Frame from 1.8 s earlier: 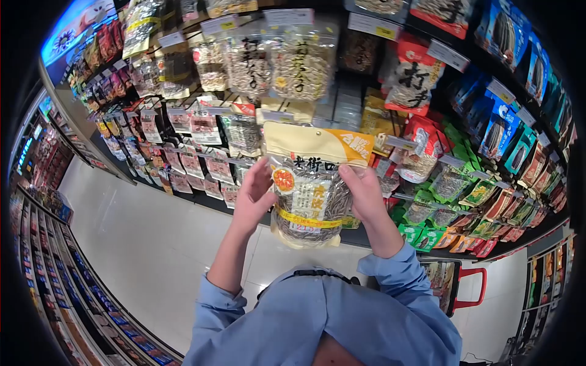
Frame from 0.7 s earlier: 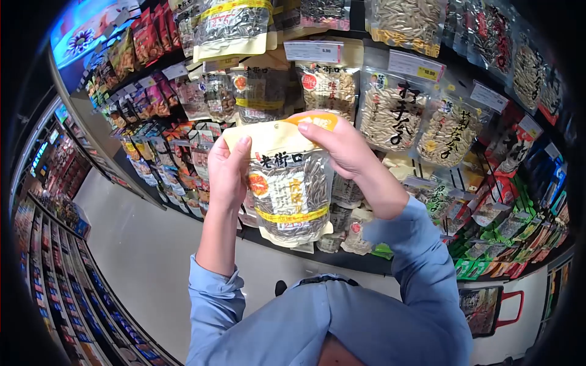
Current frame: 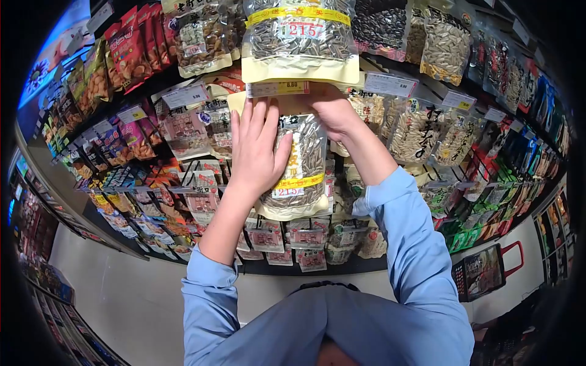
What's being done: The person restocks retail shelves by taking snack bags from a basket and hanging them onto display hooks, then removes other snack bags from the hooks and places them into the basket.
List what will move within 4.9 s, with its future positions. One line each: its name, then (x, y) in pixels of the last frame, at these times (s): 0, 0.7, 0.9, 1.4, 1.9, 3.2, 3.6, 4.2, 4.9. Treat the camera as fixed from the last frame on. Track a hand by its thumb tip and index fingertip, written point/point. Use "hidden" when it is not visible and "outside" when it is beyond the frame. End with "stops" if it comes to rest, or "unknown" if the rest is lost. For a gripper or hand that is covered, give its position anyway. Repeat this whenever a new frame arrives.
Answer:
cream sunflower seed bag with yellow stripe: (291, 154) (296, 151) (297, 154) (302, 150) (291, 152) (298, 140) stops
left hand: (287, 135)/(273, 105) (298, 121)/(286, 103) (298, 124)/(285, 111) (297, 124)/(293, 94) (288, 119)/(288, 90) (315, 187)/(313, 161) (382, 284)/(384, 273) (341, 310)/(334, 307) (425, 258)/(420, 257)
right hand: (297, 92)/(292, 83) (302, 83)/(298, 78) (304, 86)/(298, 80) (300, 85)/(293, 81) (294, 93)/(290, 93) (356, 201)/(356, 190) (412, 278)/(410, 270) (457, 285)/(455, 280) (491, 259)/(494, 258)

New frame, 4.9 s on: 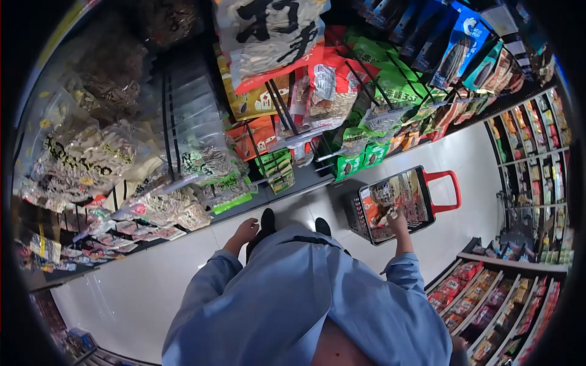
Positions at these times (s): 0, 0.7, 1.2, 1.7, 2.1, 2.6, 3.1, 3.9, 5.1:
brown seed bag with red corner and purple badge: hidden hidden hidden (396, 195) (394, 195) (432, 195) (473, 198) (513, 154) (490, 175)
left hand: (258, 225)/(256, 219) (299, 269)/(293, 267) (327, 281)/(321, 278) (361, 283)/(354, 283) (395, 285)/(387, 289) (416, 238)/(404, 231) (478, 212)/(473, 205) (514, 179)/(517, 164) (492, 203)/(481, 187)
right hand: (387, 214)/(396, 208) (442, 205)/(444, 202) (445, 203)/(450, 197) (402, 197)/(402, 197) (396, 196)/(397, 194) (440, 192)/(435, 193) (503, 183)/(494, 186) (516, 168)/(511, 152) (499, 198)/(497, 183)

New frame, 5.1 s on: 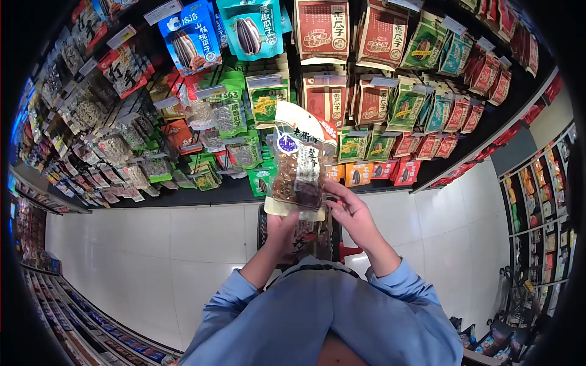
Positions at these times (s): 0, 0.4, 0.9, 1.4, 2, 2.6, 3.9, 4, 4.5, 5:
brown seed bag with red corner and purple badge: (299, 163) (334, 166) (300, 188) (184, 187) (135, 190) (155, 201) (192, 210) (187, 212) (146, 219) (119, 219)
black shopping basket with red handle: (302, 238) (302, 238) (302, 238) (302, 238) (302, 238) (297, 232) (274, 229) (267, 229) (230, 231) (200, 231)
left hand: (297, 210)/(287, 183) (317, 223)/(311, 201) (297, 218)/(295, 195) (181, 206)/(183, 196) (125, 198)/(126, 195) (145, 205)/(151, 204) (182, 213)/(186, 215) (177, 215)/(182, 217) (137, 225)/(142, 227) (112, 224)/(117, 224)
right hand: (332, 211)/(330, 182) (351, 189)/(351, 171) (322, 207)/(328, 183) (180, 203)/(182, 185) (144, 193)/(143, 173) (365, 231)/(380, 234) (319, 230)/(322, 232) (309, 228)/(313, 231) (263, 231)/(267, 233) (220, 229)/(223, 233)

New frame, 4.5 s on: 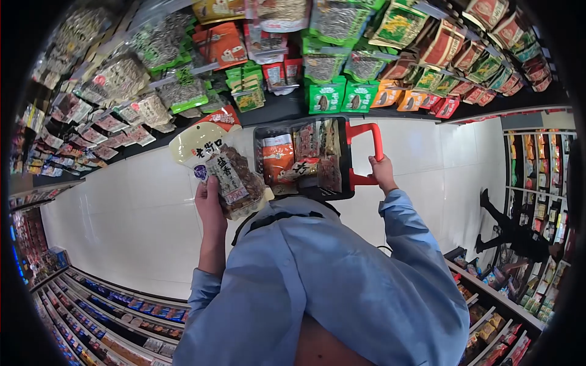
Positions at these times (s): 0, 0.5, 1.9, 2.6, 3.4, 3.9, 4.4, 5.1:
brown seed bag with red corner and purple badge: (222, 165) (165, 176) (91, 184) (68, 183) (38, 153) hidden hidden hidden
black shopping basket with red handle: (303, 158) (262, 163) (162, 170) (126, 174) (94, 175) stops
left hand: (211, 178)/(219, 178) (148, 190)/(155, 187) (76, 194)/(79, 192) (57, 192)/(59, 191) (30, 167)/(31, 162) unknown
right hand: (371, 157)/(373, 159) (321, 158)/(324, 163) (173, 171)/(176, 172) (131, 178)/(134, 173) (27, 160)/(27, 149) unknown

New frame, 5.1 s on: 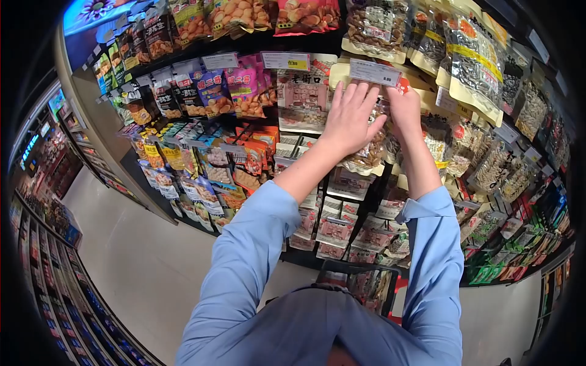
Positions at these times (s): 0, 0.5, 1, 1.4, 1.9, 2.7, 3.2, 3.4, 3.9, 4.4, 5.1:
white and pink illustrated snack bag: (376, 286) (376, 286) (376, 286) (376, 286) (376, 286) (376, 286) (362, 282) (364, 283) (394, 268) (391, 240) (401, 234)
left hand: (382, 117)/(375, 88) (382, 112)/(379, 87) (381, 109)/(375, 85) (384, 110)/(378, 88) (373, 130)/(372, 101) (268, 306)/(265, 303) (262, 329)/(258, 326) (255, 330)/(250, 326) (355, 270)/(357, 251) (376, 260)/(372, 248) (388, 291)/(400, 270)
right hand: (387, 83)/(382, 83) (389, 89)/(384, 88) (386, 85)/(381, 84) (388, 85)/(384, 85) (383, 126)/(398, 116) (365, 307)/(368, 307) (365, 290)/(367, 294) (367, 288)/(369, 289) (418, 268)/(415, 269) (423, 252)/(423, 235) (407, 260)/(406, 246)

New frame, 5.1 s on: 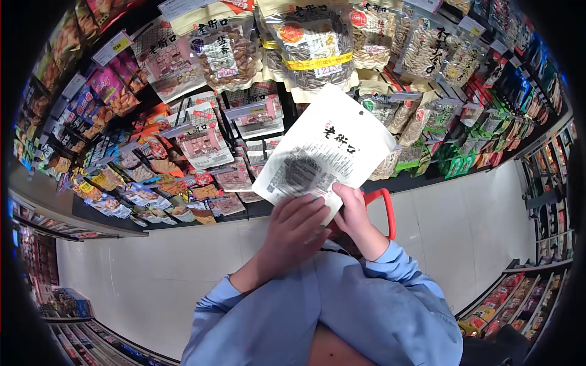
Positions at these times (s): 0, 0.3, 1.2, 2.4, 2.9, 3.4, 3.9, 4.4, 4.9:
white and pink illustrated snack bag: (322, 154) (289, 172) (228, 192) (202, 145) (201, 151) stops
black shopping basket with red handle: (341, 240) (341, 240) (341, 240) (341, 240) (326, 224) stops
tan-topped clear bag of dark seeds: hidden hidden hidden hidden (340, 210) (340, 210) (340, 210) (340, 217) (347, 197)
left hand: (323, 230)/(323, 203) (313, 221)/(282, 180) (199, 187)/(203, 180) (202, 140)/(189, 122) (235, 292)/(228, 287) (281, 251)/(278, 246) (264, 283)/(261, 279) (269, 288)/(266, 287) (278, 265)/(272, 260)
right hand: (335, 185)/(329, 167) (298, 223)/(301, 183) (219, 158)/(219, 158) (200, 131)/(211, 120) (383, 210)/(394, 204) (384, 209)/(383, 212) (373, 212)/(377, 201) (340, 218)/(347, 217) (362, 199)/(357, 198)

